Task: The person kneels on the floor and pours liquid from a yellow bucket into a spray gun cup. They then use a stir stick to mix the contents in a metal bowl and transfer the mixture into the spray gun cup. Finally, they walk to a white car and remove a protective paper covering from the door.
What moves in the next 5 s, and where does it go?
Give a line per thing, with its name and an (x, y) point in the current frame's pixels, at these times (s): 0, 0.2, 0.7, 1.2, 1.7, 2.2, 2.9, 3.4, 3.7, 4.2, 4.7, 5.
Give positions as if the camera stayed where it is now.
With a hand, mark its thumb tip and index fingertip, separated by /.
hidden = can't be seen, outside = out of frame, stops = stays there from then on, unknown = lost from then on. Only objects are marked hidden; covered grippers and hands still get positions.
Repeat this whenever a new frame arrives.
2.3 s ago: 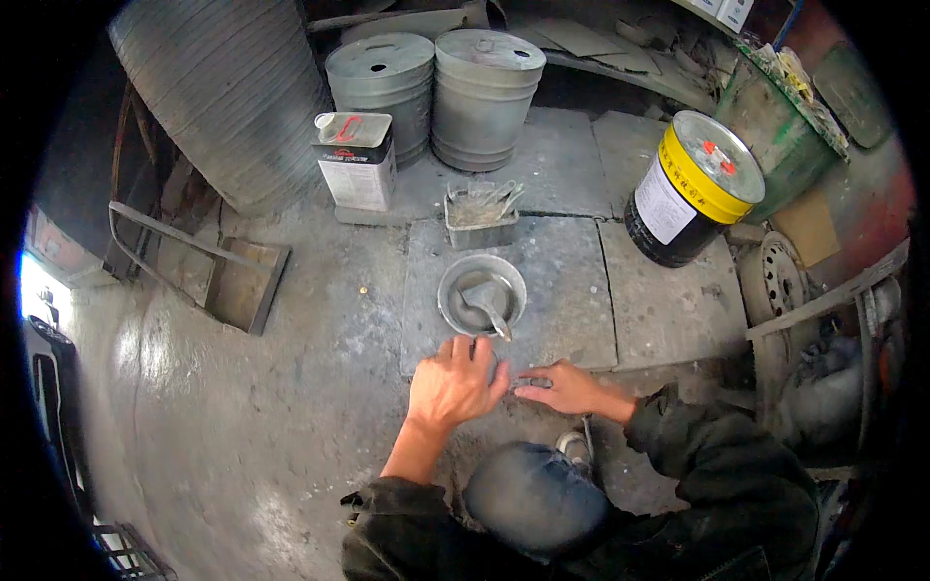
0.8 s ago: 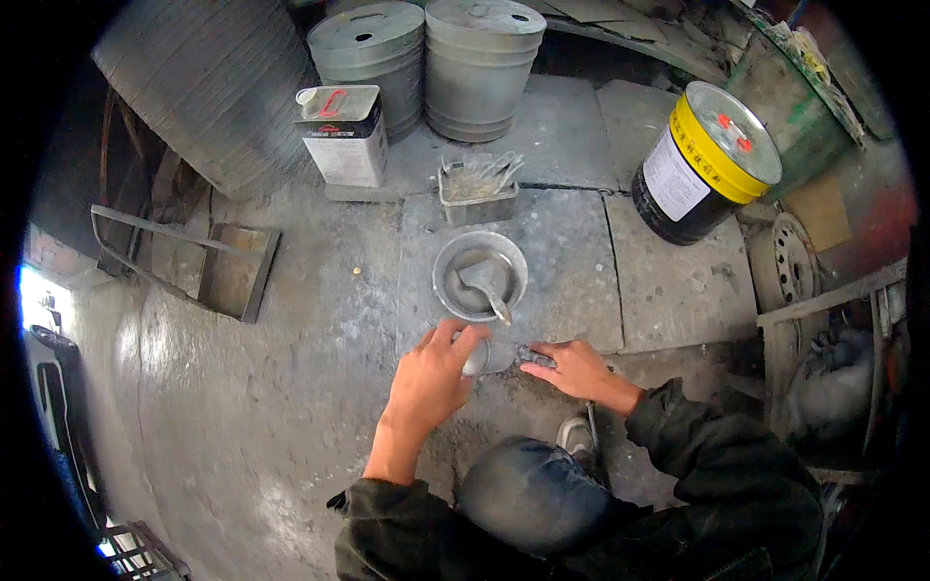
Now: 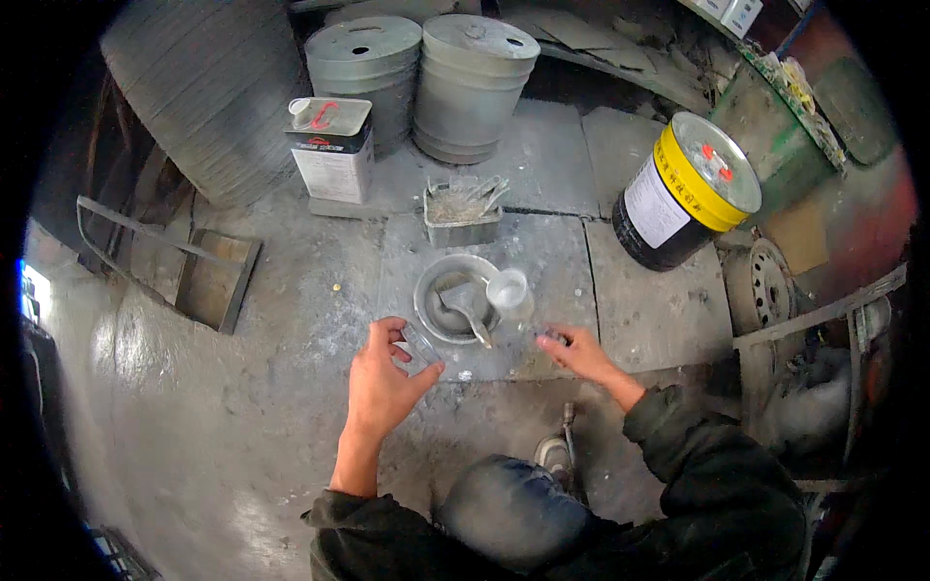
metal spray gun with cup: (532, 320) (545, 257) (545, 178) (542, 166) (582, 307) (553, 301) (550, 387) (539, 385) (537, 383) (537, 397) (528, 407) (525, 409)
yellow and black bucket: (683, 192) (683, 192) (683, 192) (683, 192) (683, 192) (683, 192) (682, 191) (678, 190) (688, 205) (634, 279) (623, 288) (621, 289)
left hand: (436, 368)/(400, 324) (437, 371)/(401, 329) (433, 374)/(403, 331) (420, 366)/(394, 328) (406, 384)/(393, 347) (512, 374)/(506, 338) (514, 420)/(514, 399) (521, 414)/(512, 397) (521, 414)/(513, 401) (521, 429)/(515, 416) (511, 440)/(505, 431) (509, 445)/(502, 433)
right hand: (541, 340)/(543, 334) (556, 282)/(557, 275) (573, 207)/(569, 176) (570, 203)/(565, 173) (573, 325)/(591, 296) (539, 337)/(531, 320) (726, 156)/(723, 158) (705, 146)/(705, 159) (701, 180)/(697, 194) (612, 309)/(610, 328) (576, 352)/(573, 365) (569, 358)/(567, 364)

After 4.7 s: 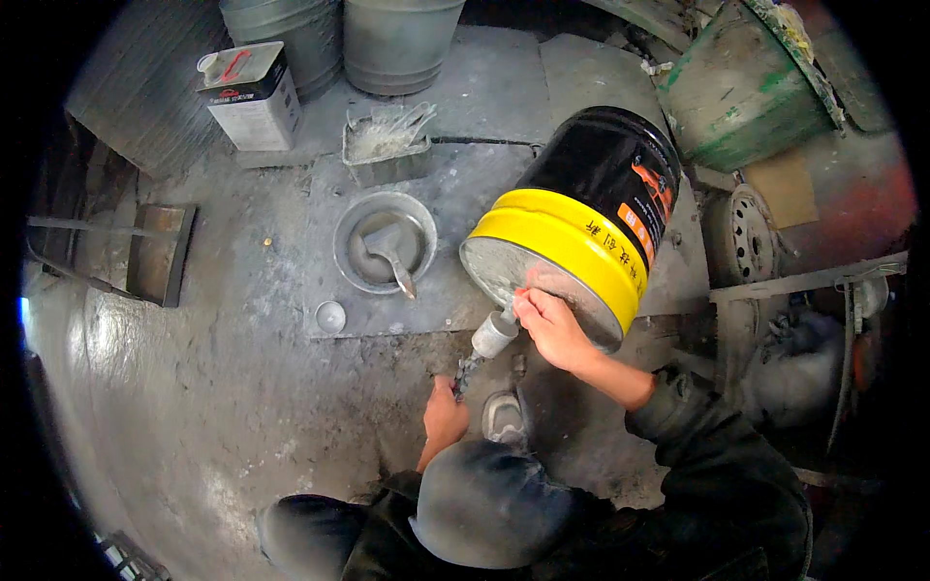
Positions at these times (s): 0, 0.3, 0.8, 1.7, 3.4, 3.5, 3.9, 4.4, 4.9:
metal spray gun with cup: (475, 359) (472, 361) (472, 360) (472, 360) (474, 358) (474, 357) (469, 341) (332, 286) (221, 332)
yellow and black bucket: (578, 225) (575, 226) (573, 227) (571, 229) (571, 228) (571, 228) (618, 197) (644, 110) (537, 90)
left hand: (457, 397)/(450, 387) (455, 402)/(448, 388) (455, 400)/(448, 387) (457, 398)/(449, 386) (460, 398)/(452, 383) (460, 396)/(452, 383) (454, 376)/(447, 362) (314, 362)/(305, 338) (248, 396)/(234, 382)
right hand: (517, 301)/(517, 316) (509, 308)/(511, 314) (509, 307)/(510, 314) (512, 304)/(514, 318) (525, 293)/(524, 312) (528, 291)/(526, 311) (627, 181)/(617, 198) (673, 75)/(665, 77) (409, 229)/(399, 200)

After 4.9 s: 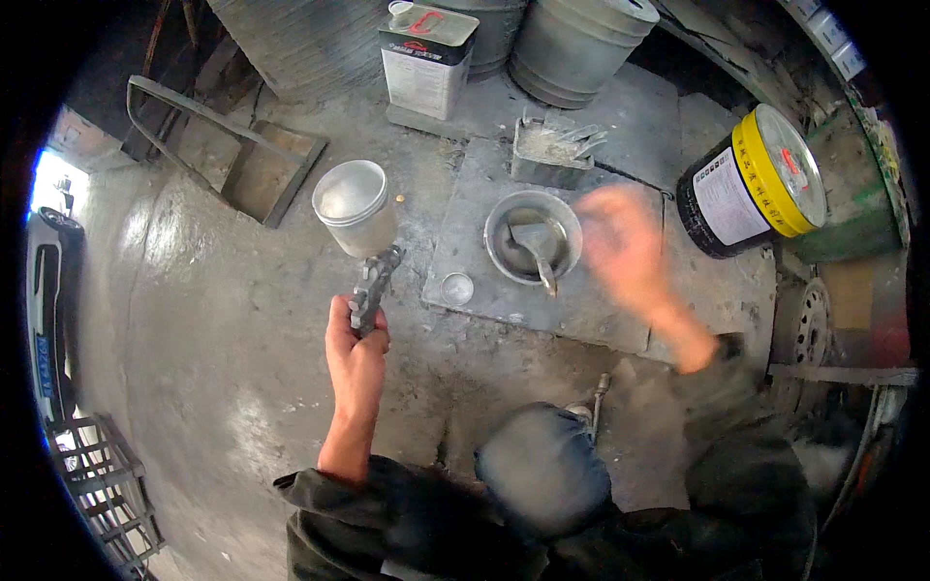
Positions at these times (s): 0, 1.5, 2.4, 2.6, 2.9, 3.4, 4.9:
metal spray gun with cup: (375, 264) (506, 265) (549, 265) (547, 263) (554, 261) (559, 271) (666, 250)
small round cup lid: (458, 289) (568, 226) (644, 242) (631, 234) (640, 234) (640, 241) (689, 198)
air hose with metal coupler: (599, 398) hidden hidden hidden hidden hidden (617, 385)
left hand: (379, 335)/(371, 318) (468, 310)/(461, 288) (511, 303)/(510, 281) (512, 302)/(512, 280) (516, 302)/(512, 282) (516, 308)/(514, 286) (619, 374)/(613, 367)
right hand: (593, 235)/(594, 208) (584, 251)/(542, 187) (644, 230)/(638, 183) (640, 258)/(635, 190) (644, 264)/(642, 186) (632, 272)/(652, 195) (652, 269)/(656, 273)

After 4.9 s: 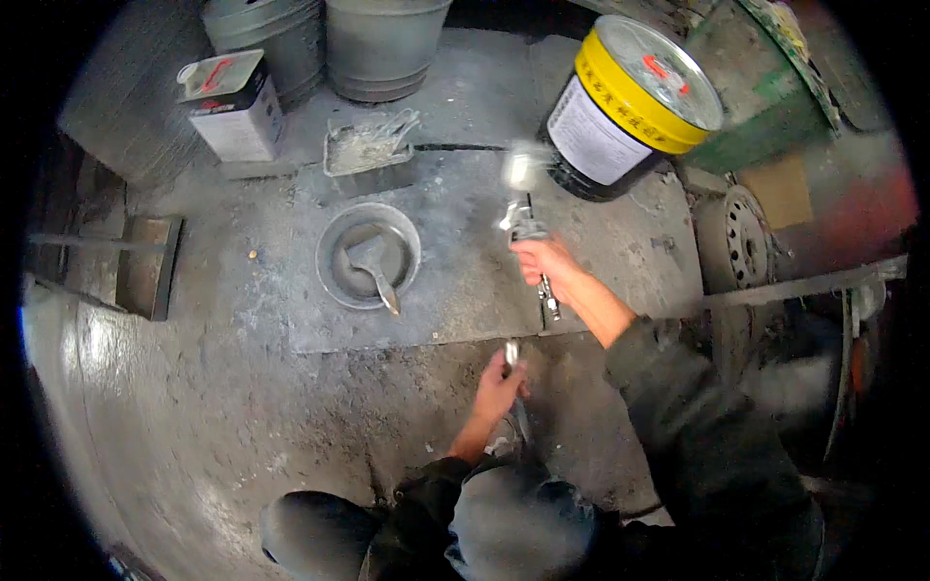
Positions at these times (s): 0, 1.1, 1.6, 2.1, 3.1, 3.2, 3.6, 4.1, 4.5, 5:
metal spray gun with cup: (522, 218) (525, 187) (569, 192) (600, 198) (597, 229) (589, 223) (598, 209) (596, 220) (587, 226) (600, 218)
small round cup lid: (529, 151) (603, 117) (664, 137) (689, 159) (671, 193) (656, 186) (655, 180) (677, 176) (681, 178) (695, 182)
air hose with metal coupler: (516, 381) (509, 374) (525, 354) (532, 359) (522, 386) (521, 381) (530, 371) (540, 359) (527, 366) (529, 359)
left hand: (521, 365)/(514, 358) (506, 336)/(526, 349) (515, 324)/(541, 342) (523, 332)/(525, 323) (552, 226)/(543, 228) (558, 227)/(551, 227) (564, 227)/(561, 223) (545, 260)/(530, 245) (539, 322)/(541, 335) (542, 336)/(559, 336)
right hand: (511, 245)/(517, 248) (559, 187)/(482, 196) (596, 197)/(539, 204) (613, 215)/(570, 224) (597, 247)/(560, 249) (599, 245)/(564, 241) (599, 241)/(569, 231) (617, 229)/(577, 237) (615, 228)/(575, 243) (622, 230)/(581, 233)

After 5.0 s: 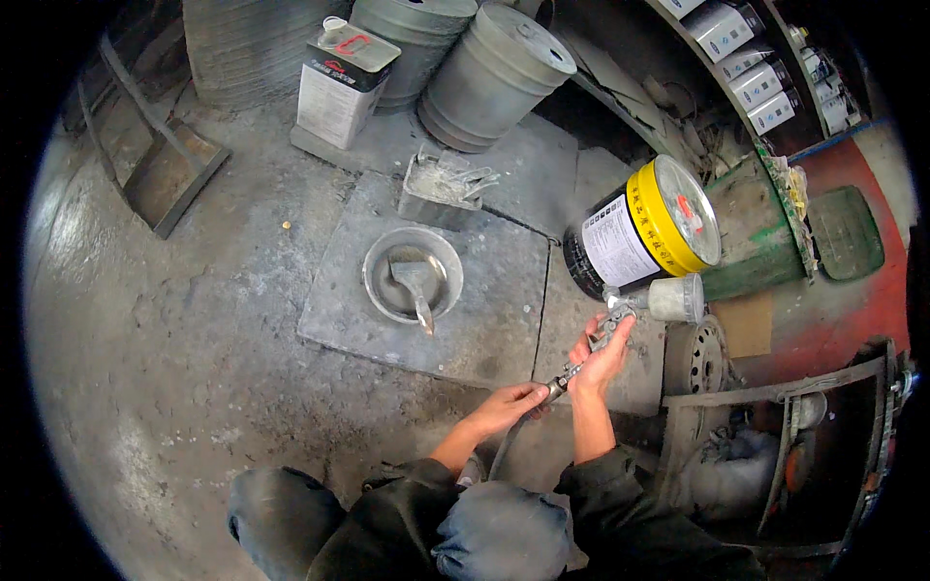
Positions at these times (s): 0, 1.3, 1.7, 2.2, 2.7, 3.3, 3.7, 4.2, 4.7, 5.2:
metal spray gun with cup: (620, 308) (612, 296) (610, 290) (555, 322) (480, 333) (473, 318) (435, 363) (432, 362) (434, 366) (443, 351)
small round cup lid: (696, 298) (688, 288) (677, 265) (602, 297) (493, 290) (484, 276) (425, 344) (416, 341) (418, 342) (398, 297)
air hose with metal coupler: (538, 402) (542, 384) (520, 410) (508, 454) stops
left hand: (544, 390)/(552, 396) (553, 369)/(555, 378) (535, 402)/(528, 401) (493, 404)/(489, 391) (373, 318)/(376, 296) (398, 327)/(411, 278) (404, 365)/(449, 332) (409, 376)/(430, 322) (411, 375)/(441, 322) (412, 304)/(372, 307)
right hand: (636, 320)/(601, 316) (629, 299)/(597, 294) (618, 296)/(589, 299) (542, 327)/(537, 354) (484, 351)/(481, 374) (474, 346)/(472, 351) (448, 382)/(453, 365) (448, 379)/(454, 365) (447, 381)/(455, 367) (449, 373)/(459, 358)

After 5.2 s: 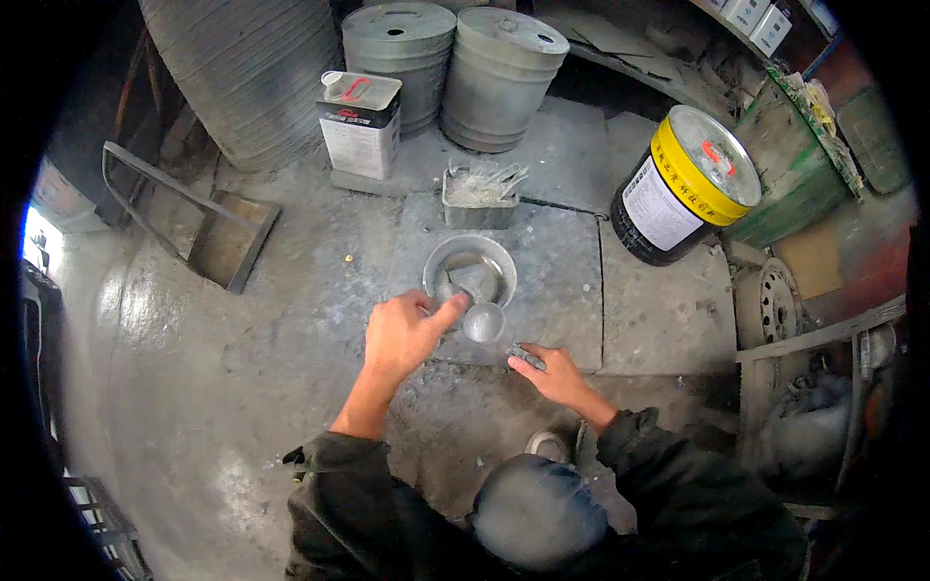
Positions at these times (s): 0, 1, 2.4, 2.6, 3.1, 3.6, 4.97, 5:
metal spray gun with cup: (506, 343) (544, 243) (594, 297) stops
small round cup lid: (448, 302) (406, 299) (436, 283) (443, 286) (449, 282) stops
paint-covered flat brush: (474, 282) (474, 282) (487, 272) (492, 271) (484, 290) (492, 288) (501, 278) (504, 277)
left hand: (459, 307)/(428, 316) (428, 315)/(393, 284) (425, 292)/(419, 281) (436, 292)/(433, 275) (443, 293)/(447, 269) (448, 287)/(450, 265) (437, 292)/(444, 273) (438, 292)/(444, 273)
right hand: (512, 362)/(522, 347) (561, 283)/(573, 235) (491, 281)/(498, 274) (492, 275)/(499, 275) (488, 298)/(494, 291) (492, 296)/(496, 291) (501, 281)/(501, 284) (504, 282)/(506, 285)

